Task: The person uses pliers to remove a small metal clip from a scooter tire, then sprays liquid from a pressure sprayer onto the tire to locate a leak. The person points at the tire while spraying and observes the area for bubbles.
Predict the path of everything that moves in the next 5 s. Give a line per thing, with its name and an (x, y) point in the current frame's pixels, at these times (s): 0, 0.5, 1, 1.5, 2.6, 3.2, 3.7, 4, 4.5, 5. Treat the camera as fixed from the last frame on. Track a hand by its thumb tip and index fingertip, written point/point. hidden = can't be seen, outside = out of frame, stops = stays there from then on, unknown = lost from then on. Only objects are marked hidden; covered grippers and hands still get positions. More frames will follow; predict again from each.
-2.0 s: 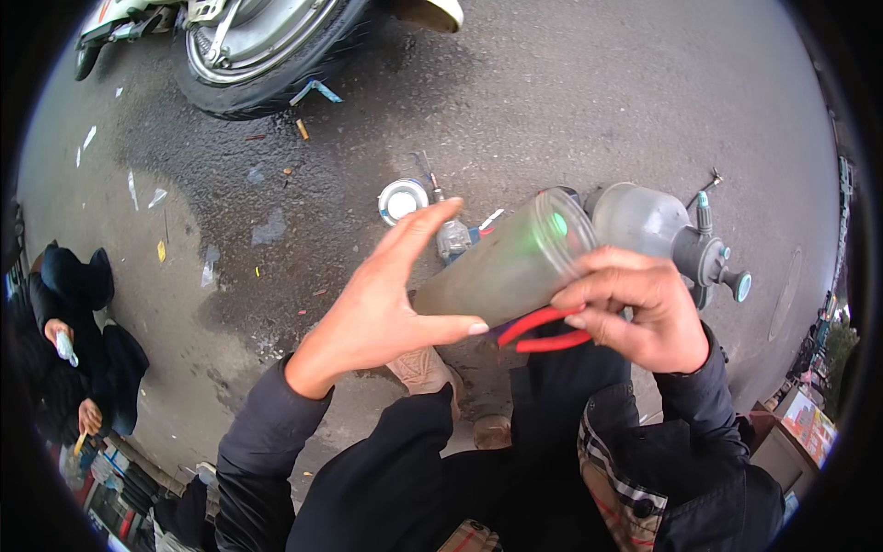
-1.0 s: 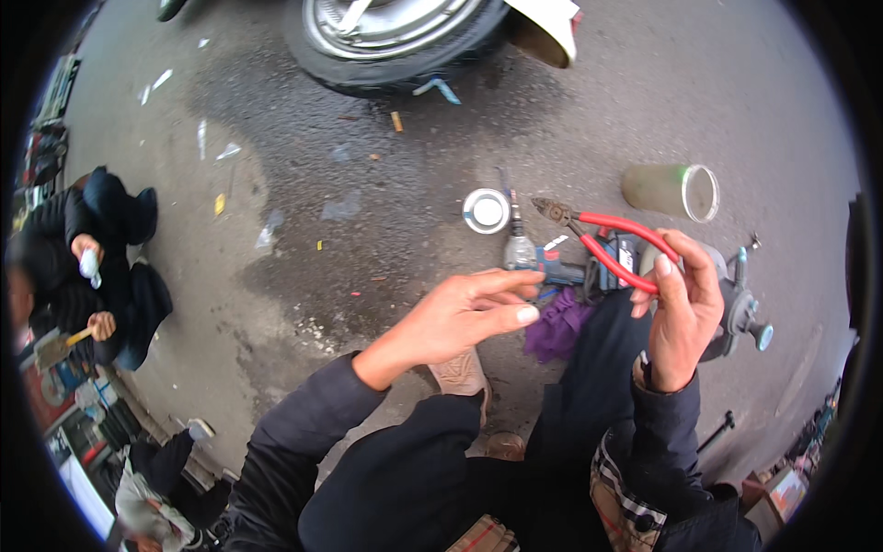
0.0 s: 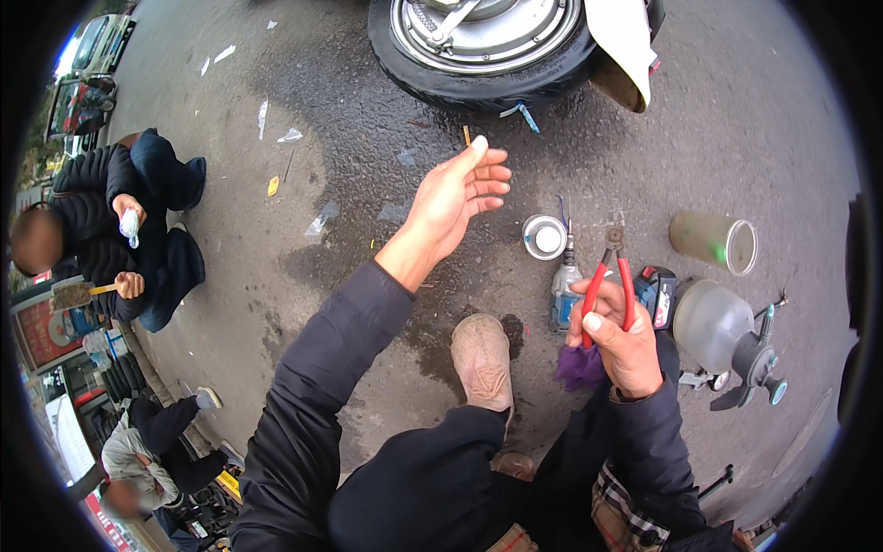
red-handled pliers: (611, 272) (578, 289) (566, 287) (560, 292) (560, 287) (570, 282) (570, 285) (569, 288) (572, 285) (606, 286)
small blue tire plug strip: (523, 113) (523, 113) (456, 119) stops
left hand: (479, 139)/(505, 160) (450, 101)/(476, 125) (443, 109)/(466, 124) (452, 111)/(459, 119) (455, 111)/(459, 117) (427, 147)/(436, 147) (427, 164)/(437, 159) (428, 130)/(438, 119) (399, 119)/(411, 113) (437, 200)/(443, 204)
right hand: (590, 317)/(574, 286) (562, 328)/(548, 308) (565, 319)/(544, 302) (557, 325)/(538, 306) (556, 324)/(541, 304) (567, 314)/(550, 290) (569, 317)/(551, 293) (569, 323)/(551, 298) (571, 322)/(555, 297) (596, 321)/(592, 290)

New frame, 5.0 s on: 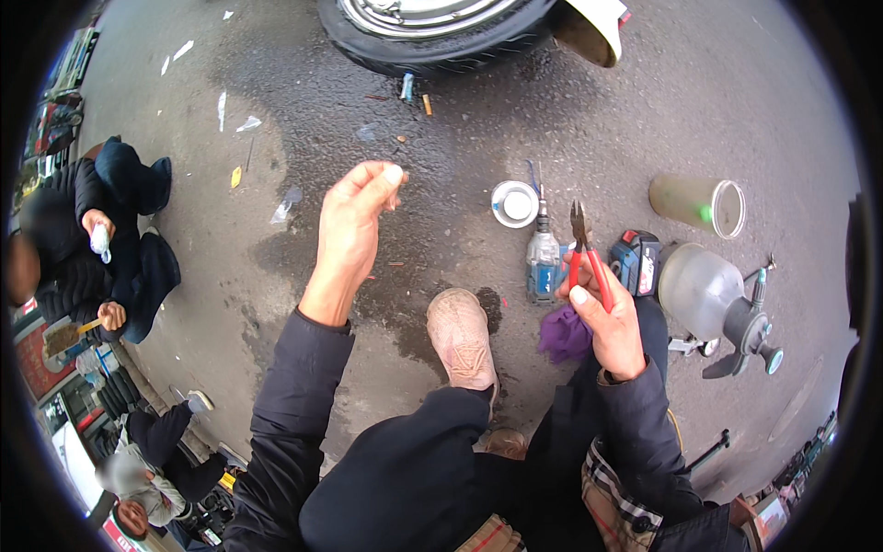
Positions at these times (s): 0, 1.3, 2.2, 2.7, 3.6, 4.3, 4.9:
red-handled pliers: (584, 253) (578, 211) (464, 105) (465, 91) stops
left hand: (395, 172)/(401, 177) (498, 334)/(478, 344) stops
right hand: (575, 291)/(569, 258) (584, 243)/(595, 246) (489, 139)/(467, 130) (486, 121)/(466, 115) (470, 118)/(485, 116) (485, 124)/(491, 124) (465, 112)/(488, 119)

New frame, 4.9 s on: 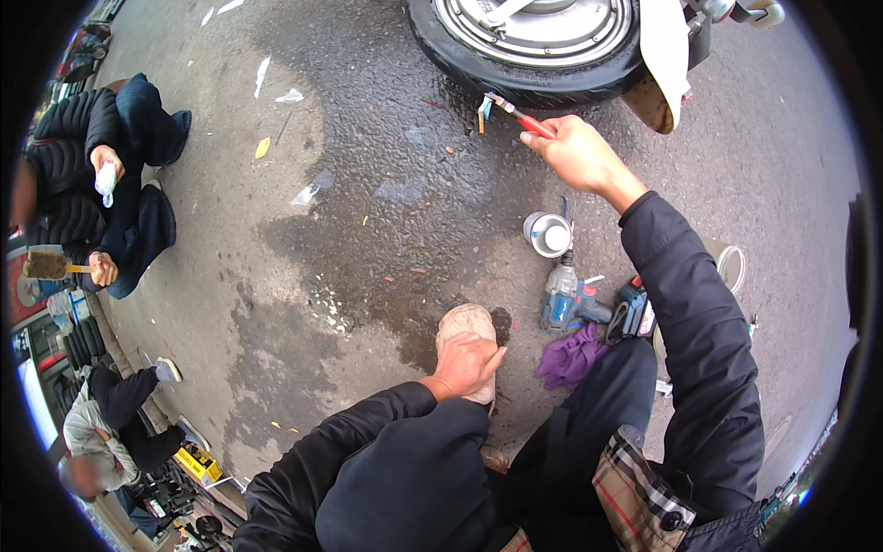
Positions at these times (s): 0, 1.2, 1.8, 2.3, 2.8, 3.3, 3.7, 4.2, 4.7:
red-handled pliers: (524, 120) (638, 237) stops
small blue tire plug strip: (486, 106) (510, 161) stops
gray pressure sprayer: (736, 363) (736, 363) (736, 363) (736, 363) (731, 335) (716, 359) (711, 365) (708, 356) (714, 359)
right hand: (526, 141)/(541, 152) (626, 345)/(645, 319) (682, 410)/(681, 420) (694, 402)/(700, 399) (693, 400)/(693, 396) (698, 390)/(698, 389) (700, 384)/(700, 385) (698, 381)/(699, 378) (696, 388)/(697, 388)

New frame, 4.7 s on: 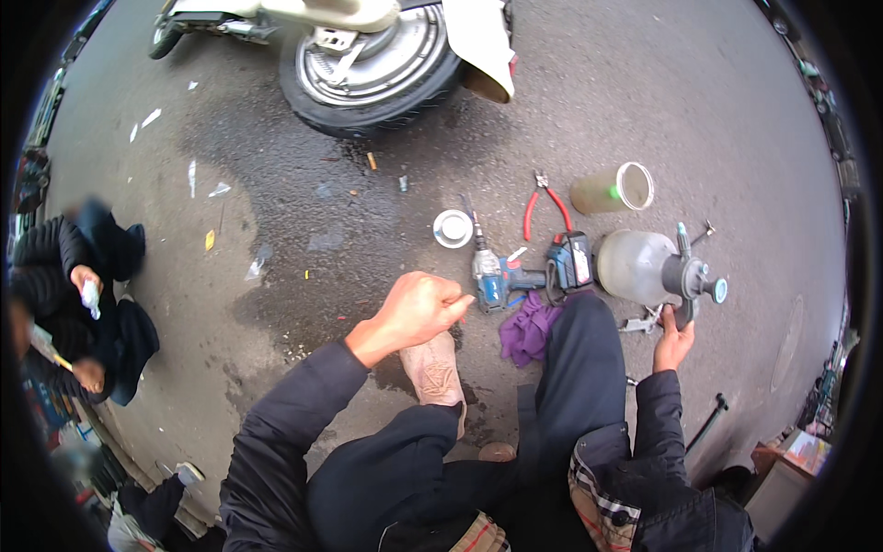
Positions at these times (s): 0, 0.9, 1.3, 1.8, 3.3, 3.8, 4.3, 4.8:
gray pressure sprayer: (653, 269) (650, 269) (652, 269) (652, 269) (652, 269) (652, 269) (666, 357) (705, 495)
left hand: (468, 305)/(441, 312) (443, 522)/(374, 528) outside outside outside outside outside outside
right hand: (670, 310)/(672, 310) (659, 311)/(671, 307) (583, 464)/(597, 431) outside outside (677, 364)/(685, 340) (670, 389)/(663, 386) (699, 485)/(700, 483)

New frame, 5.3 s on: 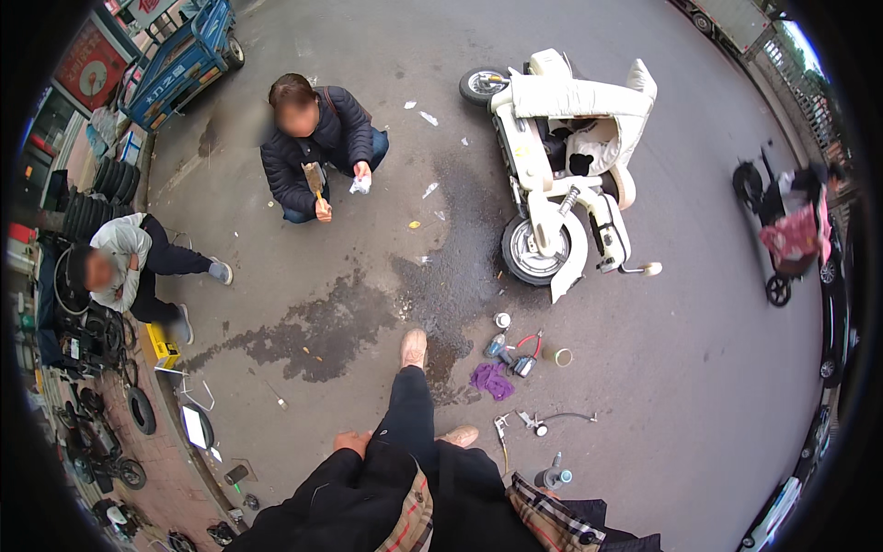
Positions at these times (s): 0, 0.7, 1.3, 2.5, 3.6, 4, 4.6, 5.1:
gray pressure sprayer: (553, 477) (529, 252) (532, 115) (458, 37) (412, 51) (421, 79) (448, 48) (448, 48)
left hand: (370, 434)/(356, 445) (363, 236)/(350, 249) (383, 100)/(373, 109) outside (448, 26)/(452, 21) (438, 25)/(442, 27) (453, 6)/(456, 8) (452, 4)/(457, 6)
right hand: (531, 484)/(534, 484) (529, 274)/(532, 279) (529, 136)/(535, 142) (442, 41)/(438, 50) (402, 47)/(401, 49) (411, 74)/(407, 76) (479, 67)/(480, 72) (483, 81)/(487, 85)

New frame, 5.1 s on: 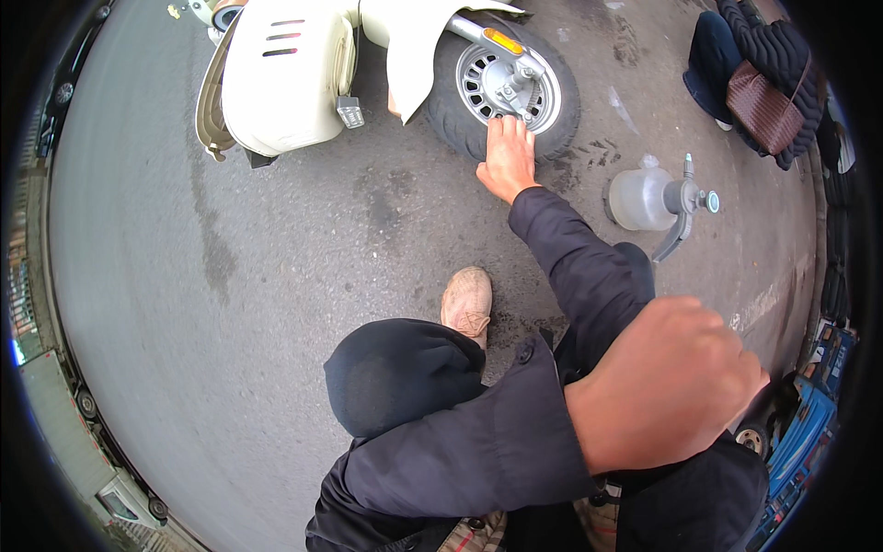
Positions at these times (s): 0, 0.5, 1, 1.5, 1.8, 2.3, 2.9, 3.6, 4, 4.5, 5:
gray pressure sprayer: (654, 199) (654, 199) (655, 199) (654, 201) (630, 238) (613, 292) (594, 342) (541, 342) (537, 340) (534, 333) (491, 318)
left hand: (748, 386)/(716, 386) (758, 362)/(728, 364) (734, 250)/(689, 275) (765, 326)/(722, 352) (732, 417)/(680, 430) (652, 481)/(608, 481) (582, 490)/(565, 476) (553, 493)/(534, 483) (556, 492)/(537, 484) (552, 491)/(536, 484) (548, 490)/(535, 483)
right hand: (488, 160)/(492, 124) (682, 190)/(716, 179) (657, 251)/(658, 248) (649, 247)/(652, 248) (621, 281)/(625, 278) (630, 286)/(630, 289) (589, 340)/(583, 341) (549, 349)/(533, 358) (566, 336)/(543, 353) (549, 331)/(527, 344) (504, 332)/(494, 337)

